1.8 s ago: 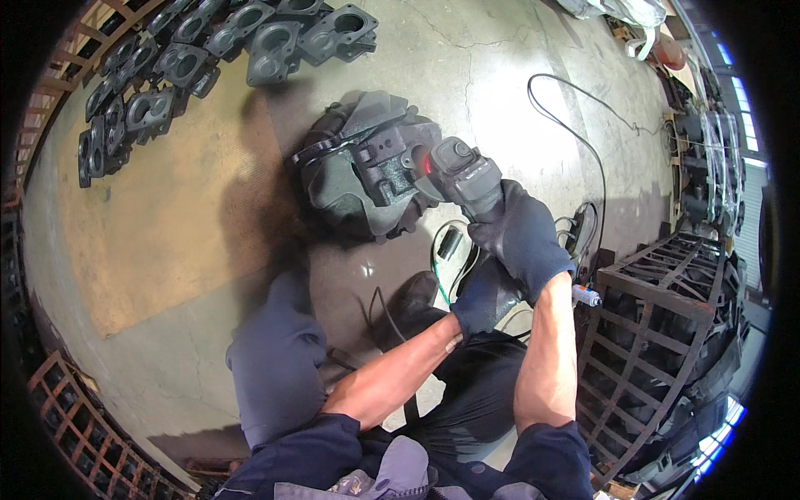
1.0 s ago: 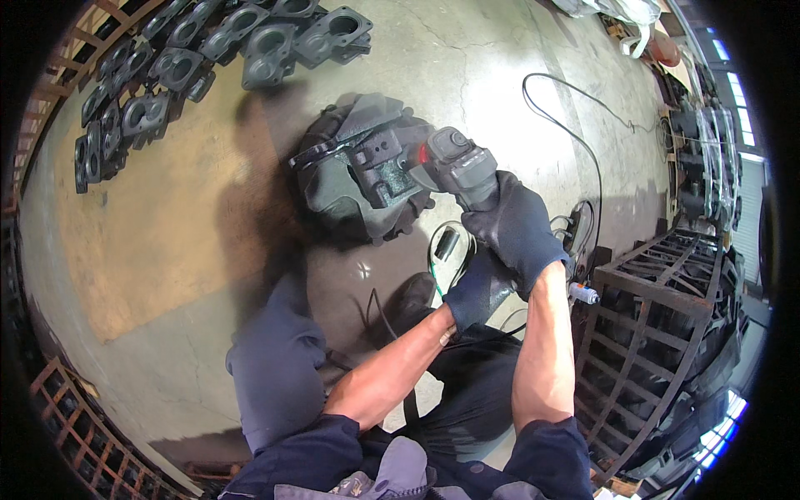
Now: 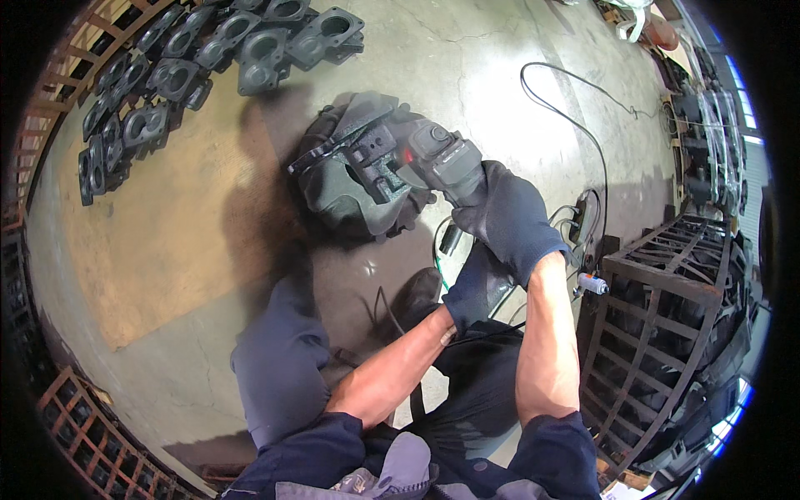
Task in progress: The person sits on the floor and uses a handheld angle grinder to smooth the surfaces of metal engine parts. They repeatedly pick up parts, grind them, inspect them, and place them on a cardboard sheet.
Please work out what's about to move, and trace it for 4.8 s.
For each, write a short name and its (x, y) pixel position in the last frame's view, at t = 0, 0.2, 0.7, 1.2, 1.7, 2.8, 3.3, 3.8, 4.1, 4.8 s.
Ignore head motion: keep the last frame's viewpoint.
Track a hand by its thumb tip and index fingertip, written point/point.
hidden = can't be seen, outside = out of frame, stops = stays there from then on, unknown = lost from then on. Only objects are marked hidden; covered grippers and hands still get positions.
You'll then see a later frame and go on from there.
angle grinder with red wire cup brush: (469, 189) (476, 197) (485, 189) (528, 201) (593, 221) (468, 174) (472, 147) stops
black flanged metal casting: (366, 152) (366, 152) (366, 152) (366, 152) (366, 152) (396, 168) (393, 167) (382, 160) (385, 159) (389, 171)
small shiny metal cylinder tool: (450, 239) (450, 239) (450, 239) (450, 239) (450, 239) (450, 239) (450, 239) (454, 244) (480, 239) (457, 156)
left hand: (509, 258)/(506, 230) (515, 262)/(516, 238) (519, 264)/(521, 236) (546, 286)/(540, 251) (538, 263)/(506, 230) (404, 146)/(384, 124) (407, 143)/(387, 136) (400, 139)/(385, 121) (408, 134)/(393, 117) (401, 118)/(383, 122)
right hand: (464, 215)/(484, 182) (472, 219)/(492, 187) (476, 204)/(494, 180) (504, 211)/(521, 194) (549, 190)/(543, 177) (471, 170)/(451, 163) (466, 204)/(471, 211) (456, 238)/(463, 239) (493, 228)/(495, 220) (439, 166)/(459, 145)

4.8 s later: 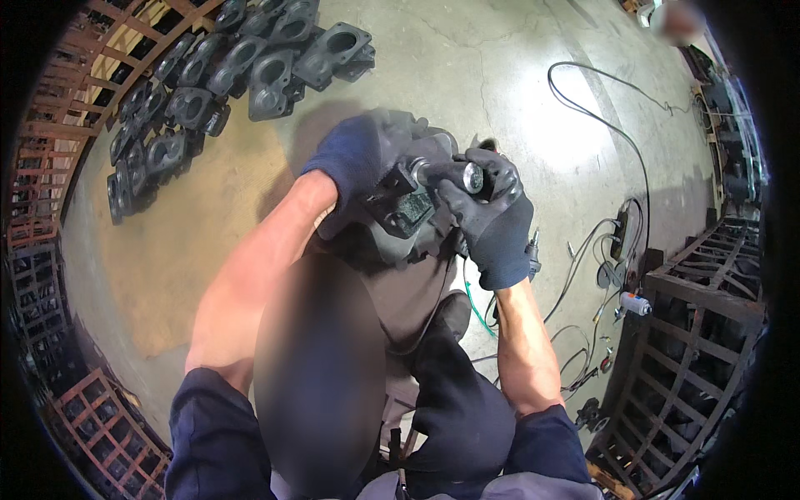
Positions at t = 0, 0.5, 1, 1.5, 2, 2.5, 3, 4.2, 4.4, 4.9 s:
small shiny metal cylinder tool: (458, 176) (443, 180) (432, 176) (436, 179) (449, 180) (552, 173) (509, 218) hidden hidden hidden
left hand: (405, 134)/(389, 139) (405, 128)/(380, 141) (403, 139)/(387, 139) (391, 138)/(380, 134) (392, 139)/(376, 137) (387, 137)/(372, 132) (373, 190)/(365, 146) unknown
right hand: (447, 187)/(471, 161) (439, 190)/(459, 175) (430, 181)/(453, 171) (430, 177)/(447, 177) (429, 186)/(449, 177) (549, 173)/(545, 180) (516, 225)/(513, 228) unknown

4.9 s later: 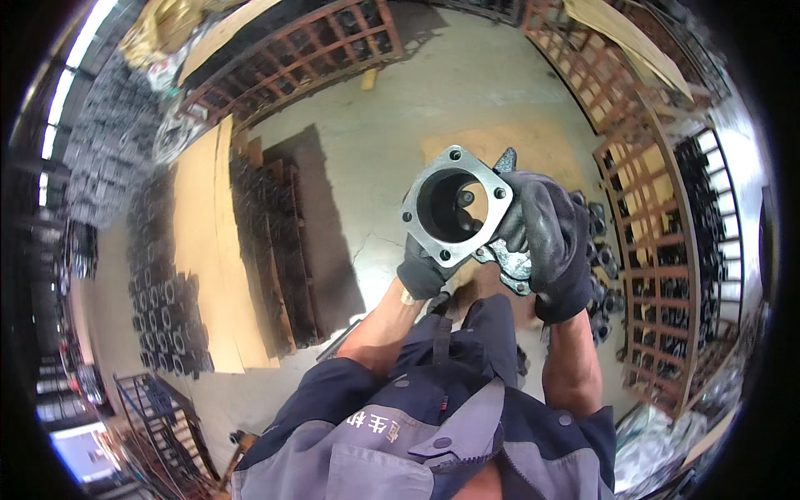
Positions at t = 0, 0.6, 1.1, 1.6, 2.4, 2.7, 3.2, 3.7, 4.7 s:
black flanged metal casting: (469, 215) (409, 184) (300, 183) (261, 188) (257, 178) (281, 177) (354, 148) (523, 293) (522, 450)
left hand: (483, 227)/(468, 190) (437, 168)/(440, 152) (329, 172)/(338, 154) (279, 194)/(289, 175) (270, 209)/(266, 201) (260, 196)/(263, 194) (313, 129)/(330, 127) (527, 287)/(538, 271) (523, 439)/(530, 457)
right hand: (526, 197)/(509, 184) (423, 152)/(415, 142) (285, 157)/(278, 144) (238, 154)/(240, 152) (242, 139)/(247, 143) (280, 142)/(290, 148) (380, 171)/(373, 180) (503, 317)/(492, 303) (478, 468)/(485, 461)

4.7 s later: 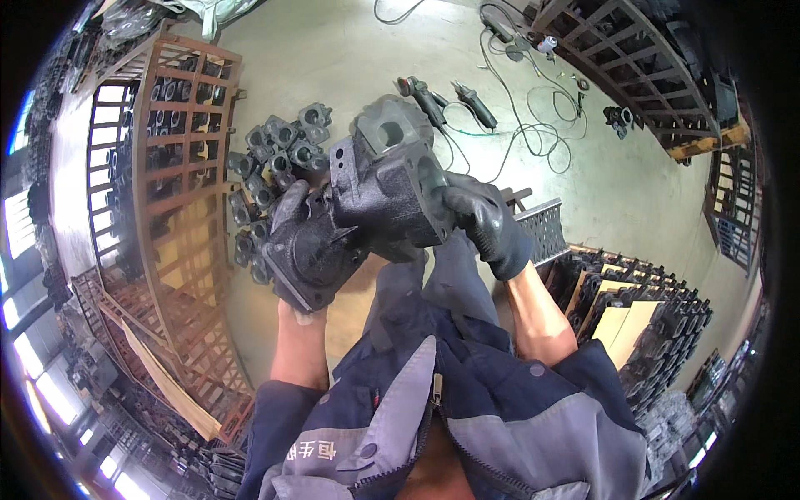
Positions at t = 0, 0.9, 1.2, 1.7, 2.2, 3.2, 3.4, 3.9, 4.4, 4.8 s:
black flanged metal casting: (365, 212) (448, 232) (476, 321) (536, 405) (548, 444) (561, 448) (577, 460) (581, 432) (582, 420) (593, 406)
left hand: (360, 232)/(351, 193) (440, 248)/(443, 216) (457, 328)/(465, 307) (524, 410)/(541, 399) (562, 447)/(571, 448) (588, 469)/(596, 463) (568, 480)/(587, 473) (584, 429)/(588, 419) (575, 412)/(582, 402) (586, 401)/(592, 393)
right hand: (448, 202)/(433, 191) (554, 220)/(512, 224) (552, 350)/(545, 336) (553, 427)/(557, 413) (548, 441)/(554, 433) (568, 442)/(568, 440) (573, 446)/(572, 446) (581, 446)/(582, 441) (588, 435)/(589, 432) (602, 419)/(602, 416)

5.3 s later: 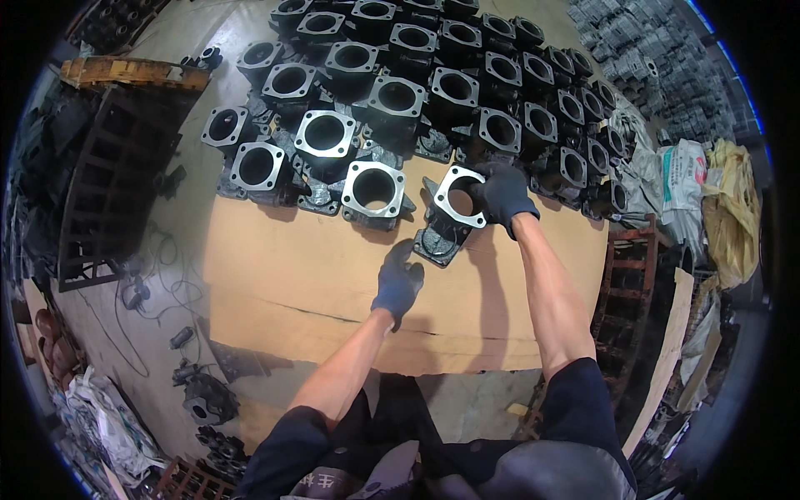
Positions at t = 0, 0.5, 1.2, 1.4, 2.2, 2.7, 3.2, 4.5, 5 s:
black flanged metal casting: (451, 210) (438, 200) (435, 194) (435, 194) (413, 190) (405, 188) (412, 190) hidden hidden
left hand: (419, 266)/(411, 243) (410, 262)/(411, 251) (420, 263)/(422, 253) (423, 259)/(419, 249) (371, 265)/(368, 254) (362, 266)/(359, 253) (374, 265)/(364, 254) (354, 495)/(357, 494) outside/(304, 499)
right hand: (473, 187)/(476, 174) (454, 176)/(452, 160) (481, 185)/(480, 181) (477, 199)/(465, 196) (454, 230)/(450, 222) (442, 232)/(443, 220) (423, 240)/(433, 223) (266, 381)/(274, 382) (226, 425)/(230, 420)

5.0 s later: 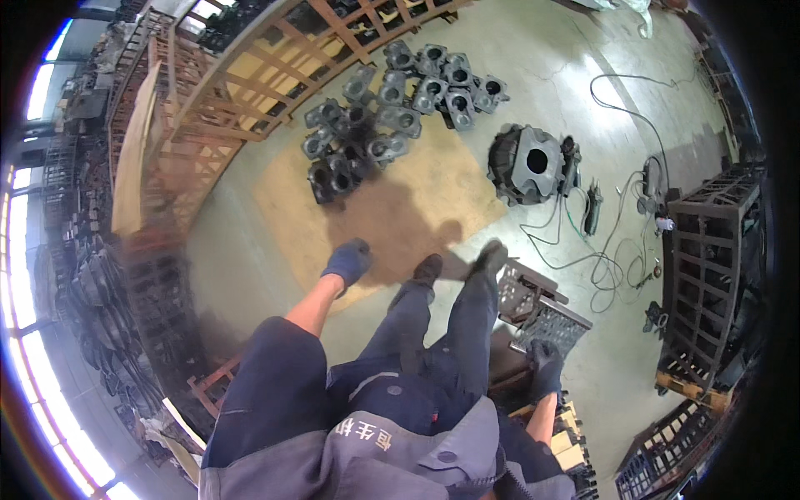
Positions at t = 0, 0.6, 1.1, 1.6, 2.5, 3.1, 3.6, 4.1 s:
black flanged metal casting: (490, 94) (490, 94) (490, 94) (486, 90) (522, 118) (541, 160) stops
left hand: (365, 256)/(360, 252) (393, 323)/(388, 325) (459, 132)/(447, 120) (496, 106)/(487, 89) (508, 121)/(509, 114) (525, 163)/(527, 154) (518, 147)/(518, 142) (523, 147)/(522, 135)
right hand: (533, 342)/(531, 343) (600, 257)/(599, 260) (602, 231)/(601, 233) (587, 213)/(587, 216) (584, 187)/(583, 187) (565, 174)/(562, 172) (573, 170)/(576, 170) (562, 166)/(566, 165)

